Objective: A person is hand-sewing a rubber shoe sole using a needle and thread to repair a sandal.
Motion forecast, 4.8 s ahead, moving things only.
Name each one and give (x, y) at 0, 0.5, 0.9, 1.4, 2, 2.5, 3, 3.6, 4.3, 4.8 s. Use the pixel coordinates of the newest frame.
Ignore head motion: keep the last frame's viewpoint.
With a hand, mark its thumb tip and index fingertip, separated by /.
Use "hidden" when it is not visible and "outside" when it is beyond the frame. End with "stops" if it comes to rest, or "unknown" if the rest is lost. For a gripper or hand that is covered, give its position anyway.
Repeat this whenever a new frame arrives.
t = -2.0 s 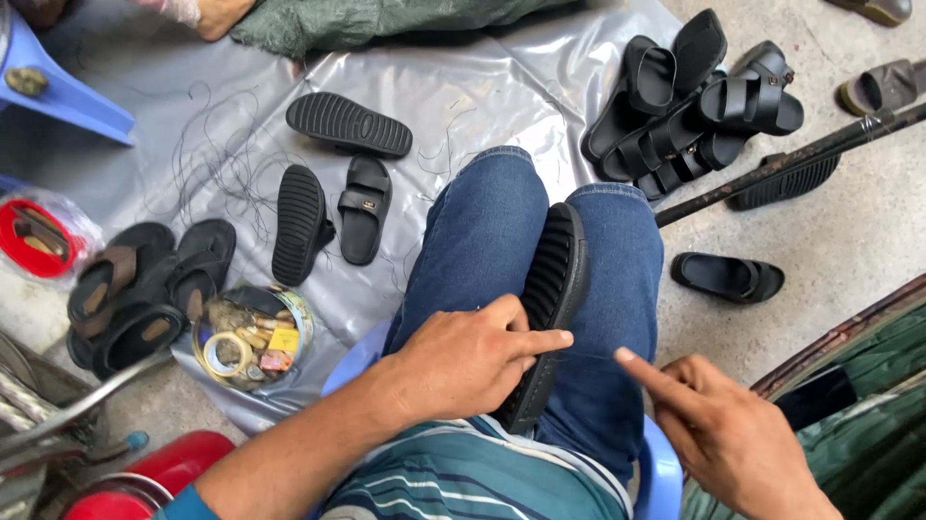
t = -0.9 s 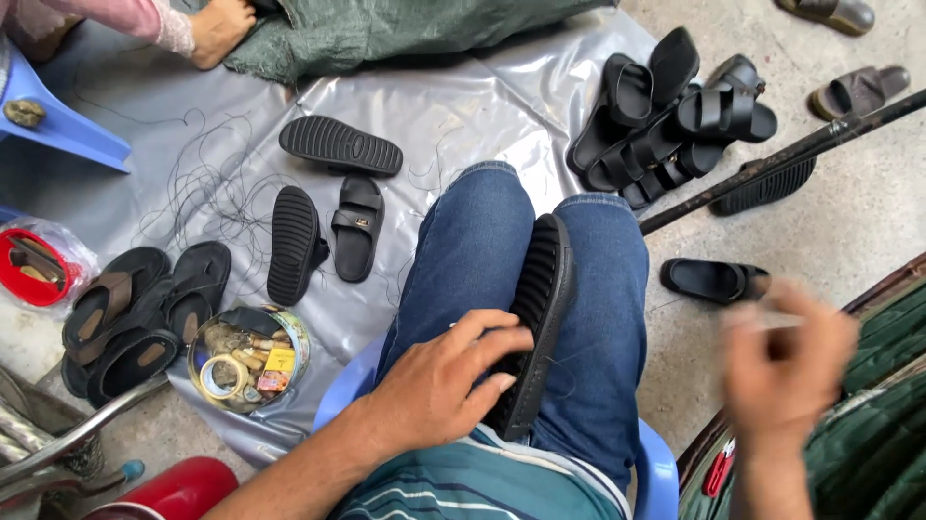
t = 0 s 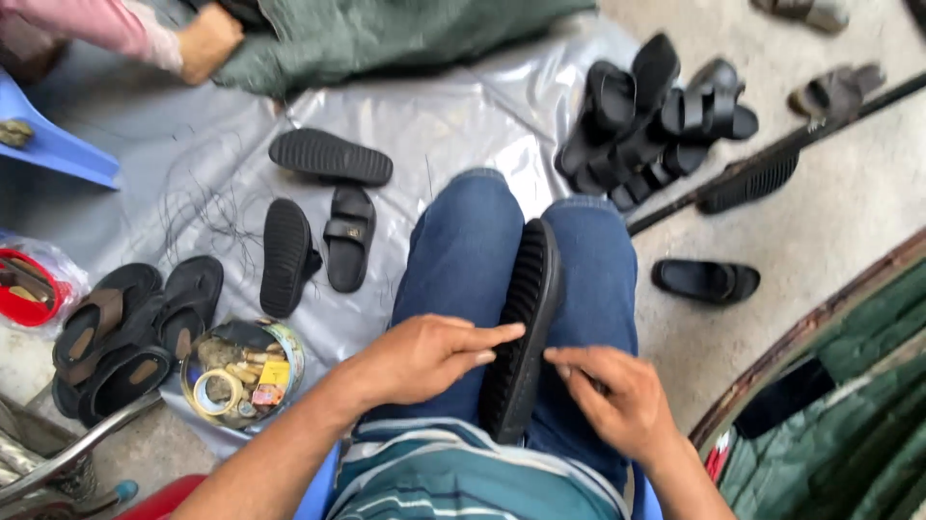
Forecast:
sewing awl with metal needle: (582, 373) (549, 353) (548, 353) (542, 352) (542, 341) (539, 343) (613, 346) (565, 374) (599, 354) (610, 359)
thin black thread: hidden hidden hidden hidden (505, 340) (542, 345) (577, 350) (537, 370) (526, 356) (518, 347)
left hand: (485, 355)/(520, 327) (511, 367)/(510, 340) (525, 378)/(515, 352) (522, 379)/(520, 356) (487, 360)/(497, 356) (512, 345)/(518, 327) (545, 377)/(560, 325) (523, 386)/(529, 382) (496, 380)/(507, 381) (504, 370)/(538, 336)
right hand: (567, 372)/(550, 356) (585, 381)/(549, 345) (585, 380)/(545, 344) (572, 374)/(543, 344) (572, 368)/(554, 343) (562, 370)/(548, 342) (647, 387)/(608, 333) (550, 381)/(551, 378) (581, 358)/(579, 351) (579, 352)/(565, 342)

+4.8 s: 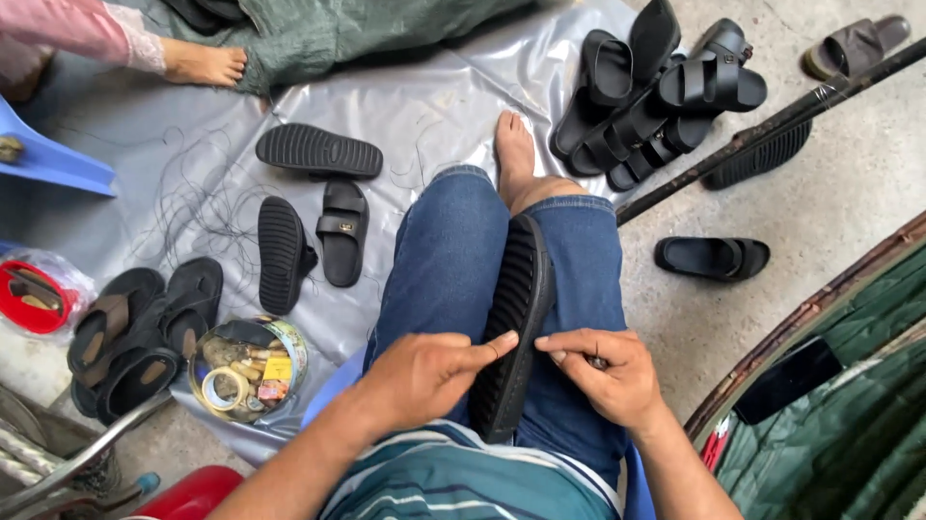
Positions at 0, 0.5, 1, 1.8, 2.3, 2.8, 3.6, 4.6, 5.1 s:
black sandal with ribbed rubber sole: (515, 328) (508, 331) (512, 331) (509, 320) (511, 328) (507, 327) (503, 335) (494, 339) (500, 331)
sewing awl with metal needle: (590, 358) (540, 353) (536, 348) (527, 345) (534, 344) (516, 343) (579, 365) (564, 355) (556, 349)
thin black thread: (495, 350) (485, 351) hidden hidden (493, 364) (509, 360) (534, 353) (547, 359) (461, 405)
left hand: (481, 373)/(514, 338) (425, 318)/(431, 303) (508, 372)/(504, 348) (506, 375)/(506, 353) (467, 385)/(469, 385) (485, 363)/(503, 331) (523, 359)/(528, 356) (461, 377)/(485, 339) (467, 451)/(487, 421)
right hand: (559, 352)/(544, 342) (580, 380)/(538, 348) (577, 375)/(530, 341) (554, 360)/(530, 343) (559, 367)/(544, 345) (543, 370)/(528, 344) (550, 364)/(537, 357) (773, 311)/(799, 275) (532, 342)/(524, 331)

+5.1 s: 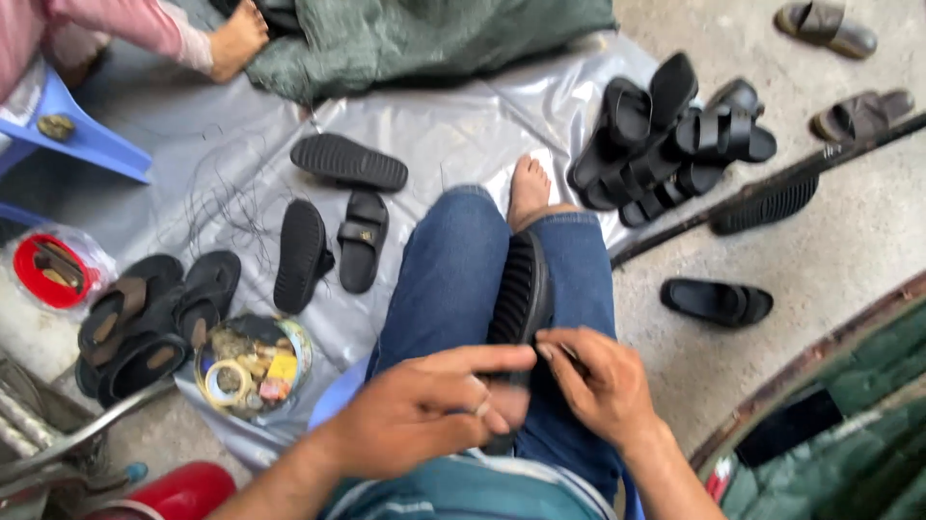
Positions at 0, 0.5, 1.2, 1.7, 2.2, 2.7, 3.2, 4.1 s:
sewing awl with metal needle: (570, 355) (579, 354) (541, 347) (536, 346) (532, 337) hidden hidden (542, 347)
left hand: (488, 432)/(508, 408) (440, 351)/(468, 338) (519, 369)/(512, 346) (517, 369)/(516, 349) (521, 365)/(520, 344) (519, 371)/(534, 367) (493, 353)/(543, 332) (510, 366)/(505, 357)
right hand: (547, 346)/(540, 336) (565, 377)/(555, 338) (580, 375)/(538, 338) (564, 364)/(537, 339) (551, 350)/(547, 341) (556, 365)/(540, 337) (598, 392)/(565, 340) (583, 374)/(544, 340)

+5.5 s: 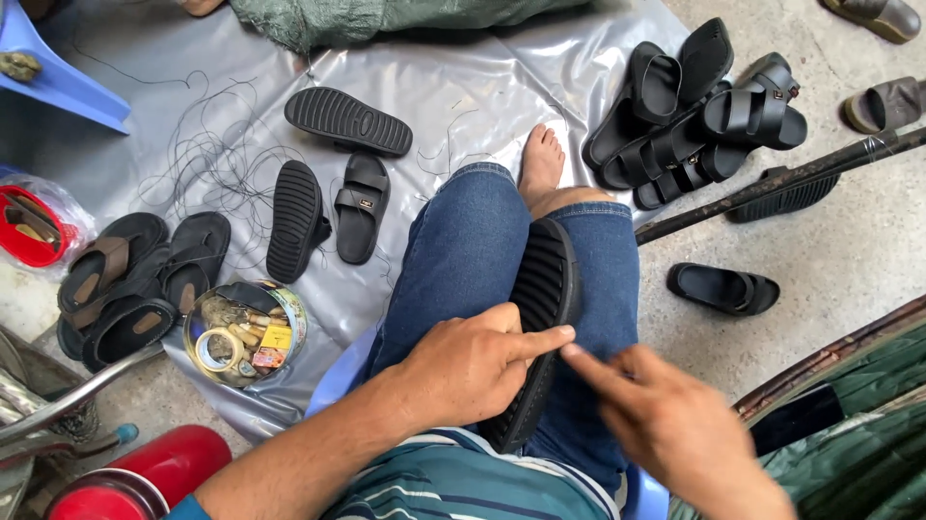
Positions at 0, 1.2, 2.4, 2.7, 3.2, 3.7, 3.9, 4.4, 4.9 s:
sewing awl with metal needle: hidden (619, 334) (599, 367) (594, 376) (602, 354) (586, 351) (562, 351) (562, 346) hidden
thin black thread: hidden (565, 340) (607, 348) hidden hidden hidden hidden hidden hidden
left hand: (525, 361)/(571, 333) (551, 356)/(557, 345) (533, 388)/(537, 384) (505, 370)/(520, 327) (518, 400)/(529, 334) (390, 282)/(395, 300) (476, 326)/(476, 300) (536, 371)/(532, 345) (537, 371)/(538, 348)
right hand: (610, 401)/(583, 346) (579, 343)/(570, 336) (789, 347)/(781, 360) (575, 376)/(573, 356) (567, 348)/(563, 337) (612, 392)/(587, 342) (601, 385)/(564, 342) (600, 379)/(557, 337) (589, 377)/(562, 339)

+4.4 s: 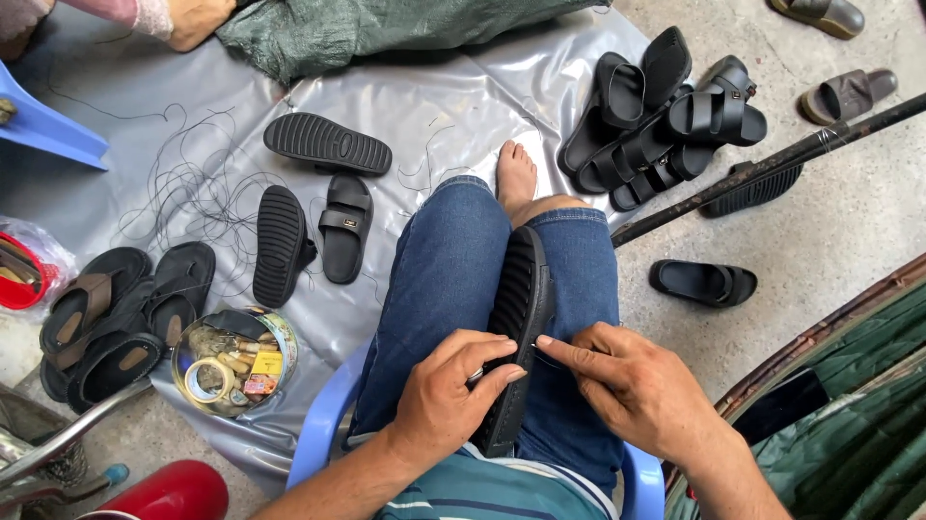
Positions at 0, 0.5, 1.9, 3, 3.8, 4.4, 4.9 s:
sewing awl with metal needle: (543, 345) hidden hidden (588, 355) (600, 379) (589, 368) (580, 360)
thin black thread: hidden hidden hidden (573, 350) (546, 367) (523, 350) (501, 335)
left hand: (519, 372)/(513, 347) (520, 372)/(518, 349) (493, 352)/(550, 325) (563, 350)/(569, 343) (523, 369)/(529, 359) (487, 360)/(500, 319) (511, 413)/(520, 343)
right hand: (581, 375)/(537, 338) (571, 374)/(542, 339) (568, 382)/(545, 342) (631, 395)/(592, 346) (554, 366)/(554, 384) (572, 370)/(578, 329) (551, 347)/(548, 340)

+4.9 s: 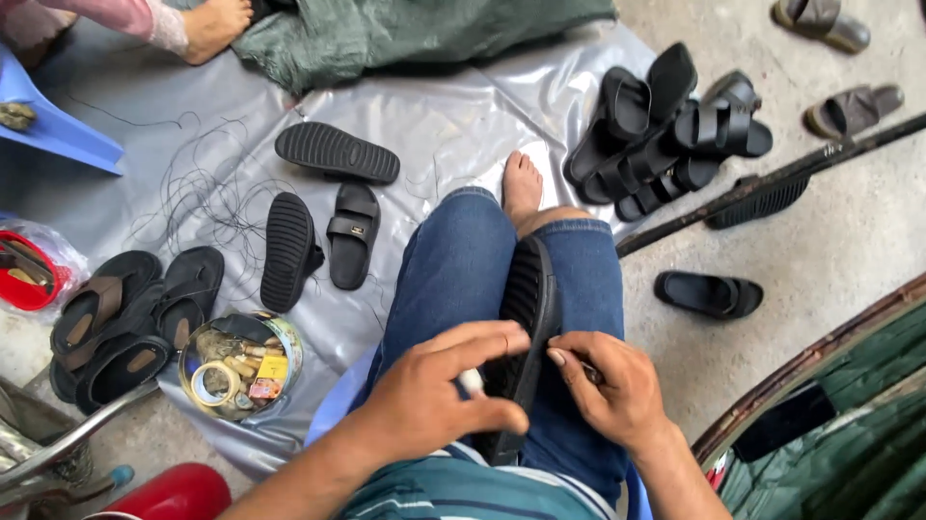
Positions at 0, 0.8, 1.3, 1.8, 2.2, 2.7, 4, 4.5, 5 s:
black sandal with ribbed rubber sole: (521, 348) (523, 345) (524, 345) (523, 340) (524, 329) (517, 336) (532, 343) (523, 346) (522, 346)
sewing awl with metal needle: (586, 370) (553, 348) (551, 347) (546, 344) (543, 341) hidden (575, 365) (579, 359) (584, 352)
thin black thread: (508, 344) hidden hidden hidden hidden hidden (553, 367) (534, 364) (510, 360)
left hand: (517, 421)/(527, 352) (520, 373)/(516, 340) (531, 377)/(523, 345) (530, 375)/(528, 350) (538, 371)/(534, 350) (504, 378)/(513, 380) (533, 371)/(538, 364) (505, 373)/(529, 335) (507, 403)/(527, 385)
right hand: (556, 357)/(554, 349) (593, 376)/(551, 339) (596, 376)/(549, 338) (585, 379)/(549, 340) (575, 359)/(555, 339) (569, 370)/(551, 340) (568, 369)/(569, 374) (627, 340)/(634, 301) (563, 340)/(559, 333)

